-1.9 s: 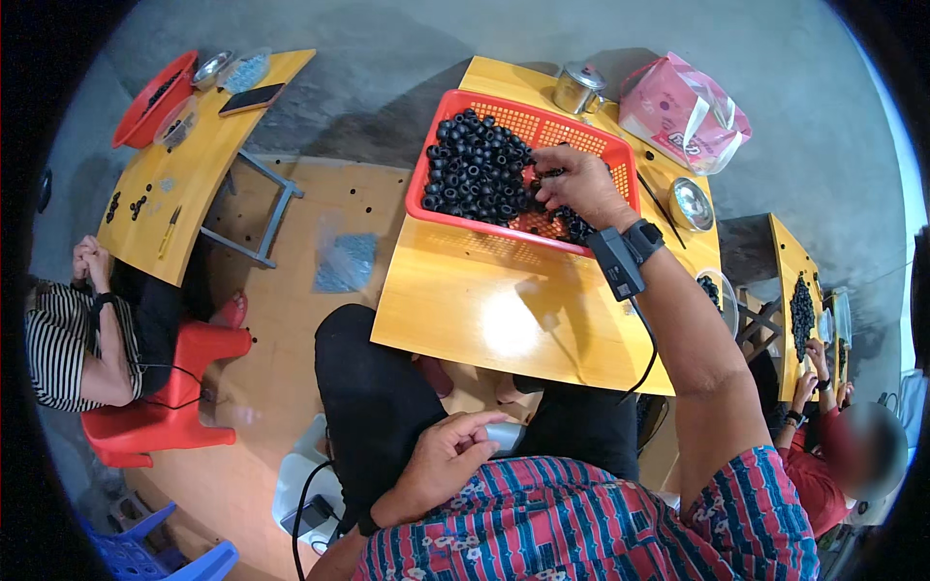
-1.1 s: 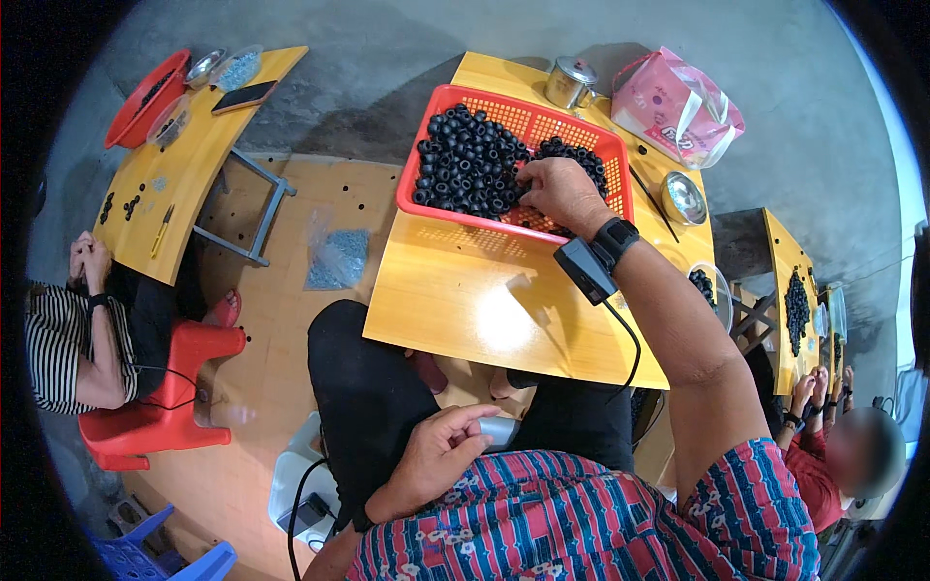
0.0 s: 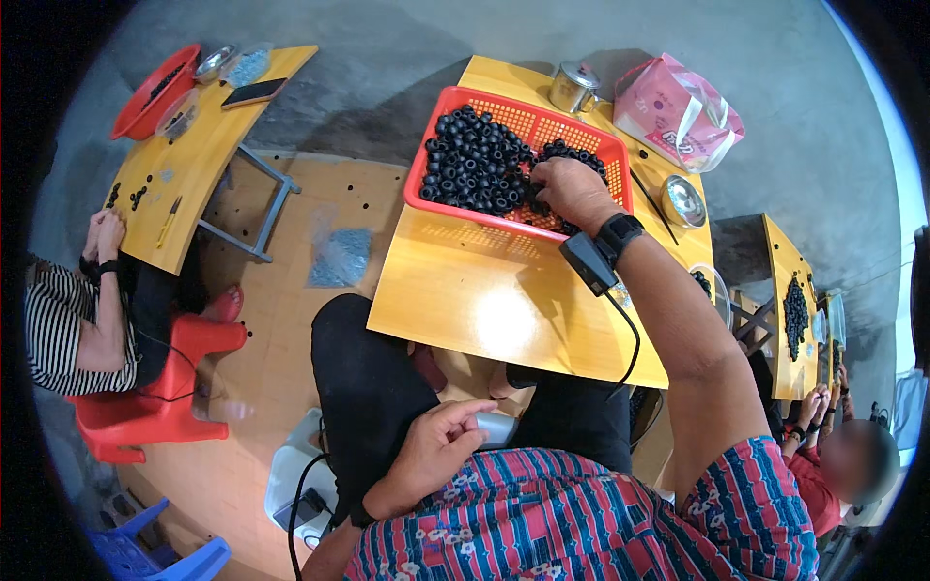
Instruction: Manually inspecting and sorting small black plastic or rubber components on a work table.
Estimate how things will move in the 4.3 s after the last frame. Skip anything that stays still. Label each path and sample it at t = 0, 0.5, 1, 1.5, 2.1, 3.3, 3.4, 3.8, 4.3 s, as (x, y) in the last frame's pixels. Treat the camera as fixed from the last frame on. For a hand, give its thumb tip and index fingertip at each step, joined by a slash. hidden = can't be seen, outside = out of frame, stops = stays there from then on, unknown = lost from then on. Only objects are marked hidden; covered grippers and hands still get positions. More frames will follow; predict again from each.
black plastic ring cap: hidden (547, 293) (513, 402) (499, 422) (496, 421) stops
left hand: (481, 435)/(489, 406) (484, 431)/(493, 402) (484, 425)/(488, 383) (490, 430)/(497, 404) (493, 428)/(492, 410) stops
right hand: (545, 196)/(538, 181) (554, 307)/(535, 289) (528, 404)/(504, 399) (509, 421)/(511, 436) (510, 420)/(508, 429) (563, 210)/(558, 205) (554, 217)/(550, 209) (548, 216)/(547, 210) (541, 210)/(539, 199)

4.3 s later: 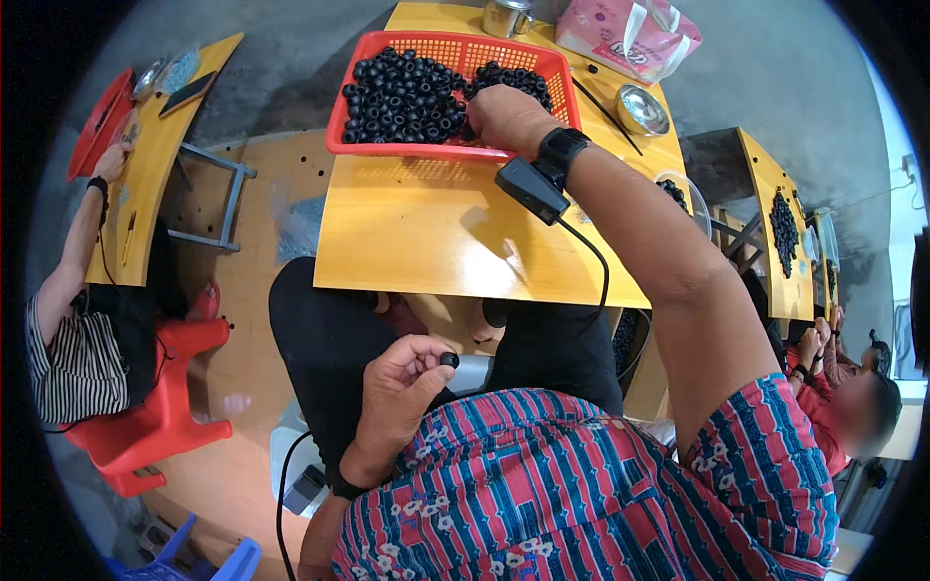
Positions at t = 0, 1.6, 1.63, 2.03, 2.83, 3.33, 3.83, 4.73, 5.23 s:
black plastic ring cap: (449, 360) (442, 367) (443, 368) (452, 365) (457, 358) (453, 359) (450, 360) (456, 354) (453, 340)
left hand: (448, 368)/(449, 354) (441, 374)/(443, 359) (443, 374)/(445, 359) (453, 373)/(453, 357) (458, 367)/(460, 354) (452, 368)/(454, 355) (450, 370)/(452, 357) (455, 364)/(458, 351) (452, 347)/(455, 336)
right hand: (485, 135)/(482, 125) (588, 217)/(584, 212) (588, 217)/(584, 211) (586, 226)/(583, 213) (516, 252)/(524, 228) (520, 248)/(522, 214) (497, 212)/(497, 191) (517, 214)/(523, 211) (527, 221)/(529, 219)

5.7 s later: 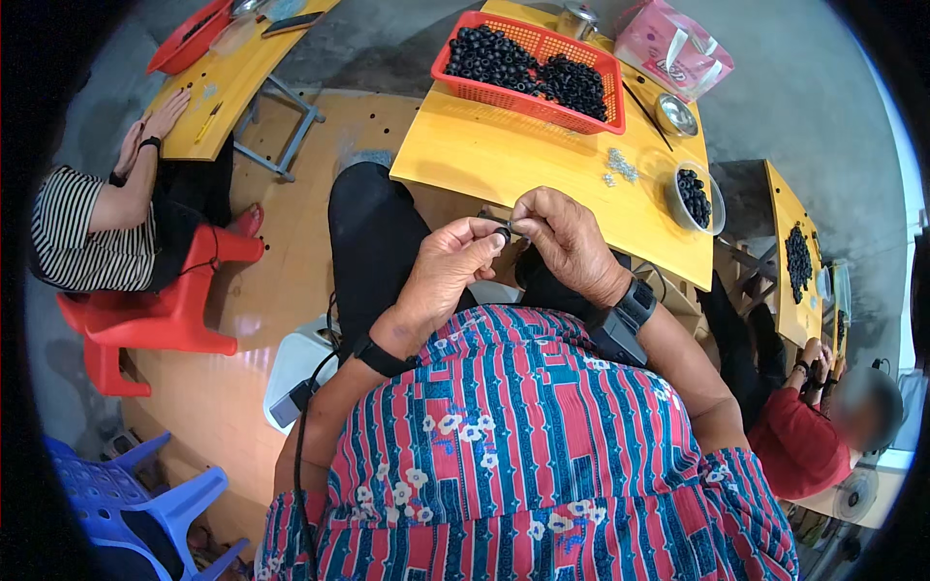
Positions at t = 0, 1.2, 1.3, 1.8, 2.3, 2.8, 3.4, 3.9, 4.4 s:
right hand: (520, 230)/(524, 218) (509, 236)/(514, 246) (507, 238)/(514, 247) (527, 216)/(518, 234) (537, 223)/(525, 225) (536, 227)/(519, 219) (532, 232)/(517, 218) (524, 237)/(512, 222) (522, 236)/(510, 222)

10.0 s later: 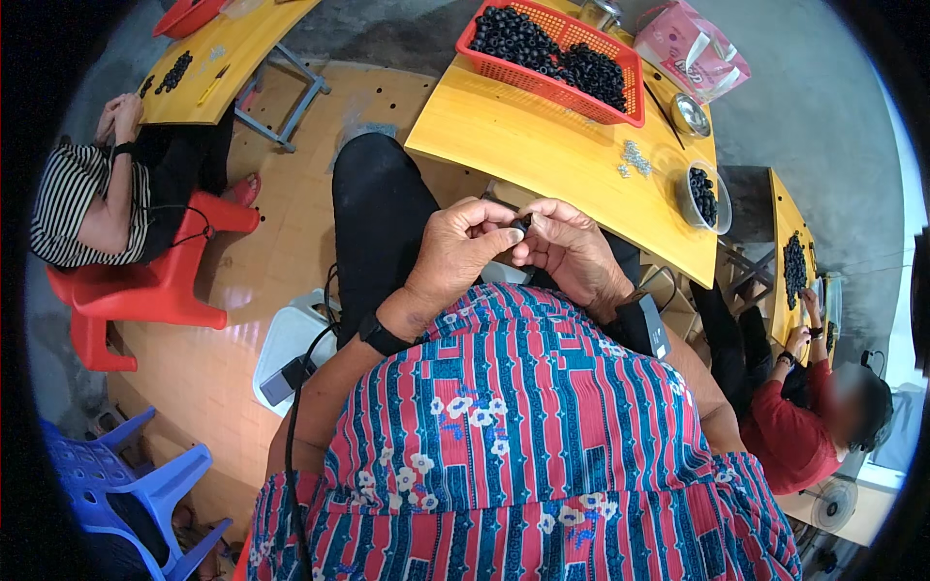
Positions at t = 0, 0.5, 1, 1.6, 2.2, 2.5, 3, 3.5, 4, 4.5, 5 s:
black plastic ring cap: (519, 225) (517, 225) (514, 224) (513, 224) (512, 226) (511, 228) (514, 230) (516, 233) (517, 225) (518, 217) (637, 173)
left hand: (512, 234)/(513, 222) (514, 234)/(513, 224) (511, 235)/(511, 222) (509, 236)/(512, 218) (510, 238)/(511, 223) (521, 229)/(526, 209) (520, 224)/(529, 216) (508, 219)/(524, 208) (519, 223)/(532, 213) (495, 209)/(521, 202) (495, 230)/(512, 219)
right hand: (539, 217)/(523, 215) (539, 216)/(519, 215) (536, 216)/(522, 212) (533, 212)/(520, 239) (529, 217)/(525, 240) (531, 226)/(509, 239) (519, 235)/(498, 238) (531, 224)/(509, 237) (516, 233)/(497, 234) (535, 202)/(512, 226) (646, 179)/(631, 181)

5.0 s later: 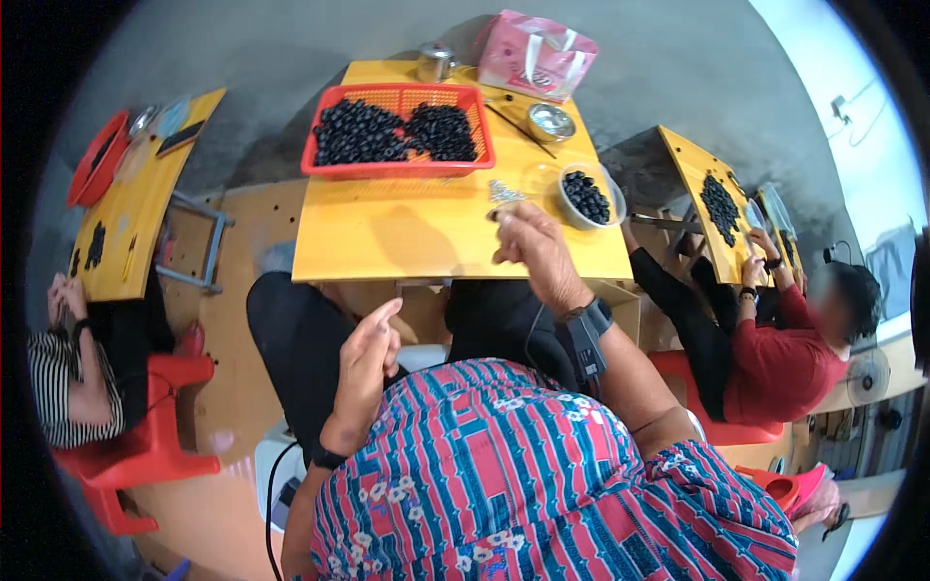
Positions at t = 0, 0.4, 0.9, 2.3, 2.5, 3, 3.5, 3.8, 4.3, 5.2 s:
black plastic ring cap: hidden hidden hidden (411, 216) (407, 301) (402, 319) (390, 330) (387, 334) (396, 343) (398, 344)
left hand: (384, 324)/(400, 305) (389, 337)/(398, 316) (404, 352)/(411, 329) (390, 330)/(401, 314) (393, 318)/(402, 304) (393, 326)/(404, 324) (382, 328)/(394, 324) (377, 334)/(390, 326) (388, 343)/(395, 338) (391, 345)/(397, 340)
right hand: (504, 218)/(494, 224) (600, 175)/(607, 176) (444, 153)/(437, 144) (416, 226)/(413, 214) (419, 308)/(410, 290) (415, 334)/(399, 313) (399, 342)/(383, 328) (453, 265)/(451, 256) (511, 220)/(512, 214) (513, 221)/(513, 218)

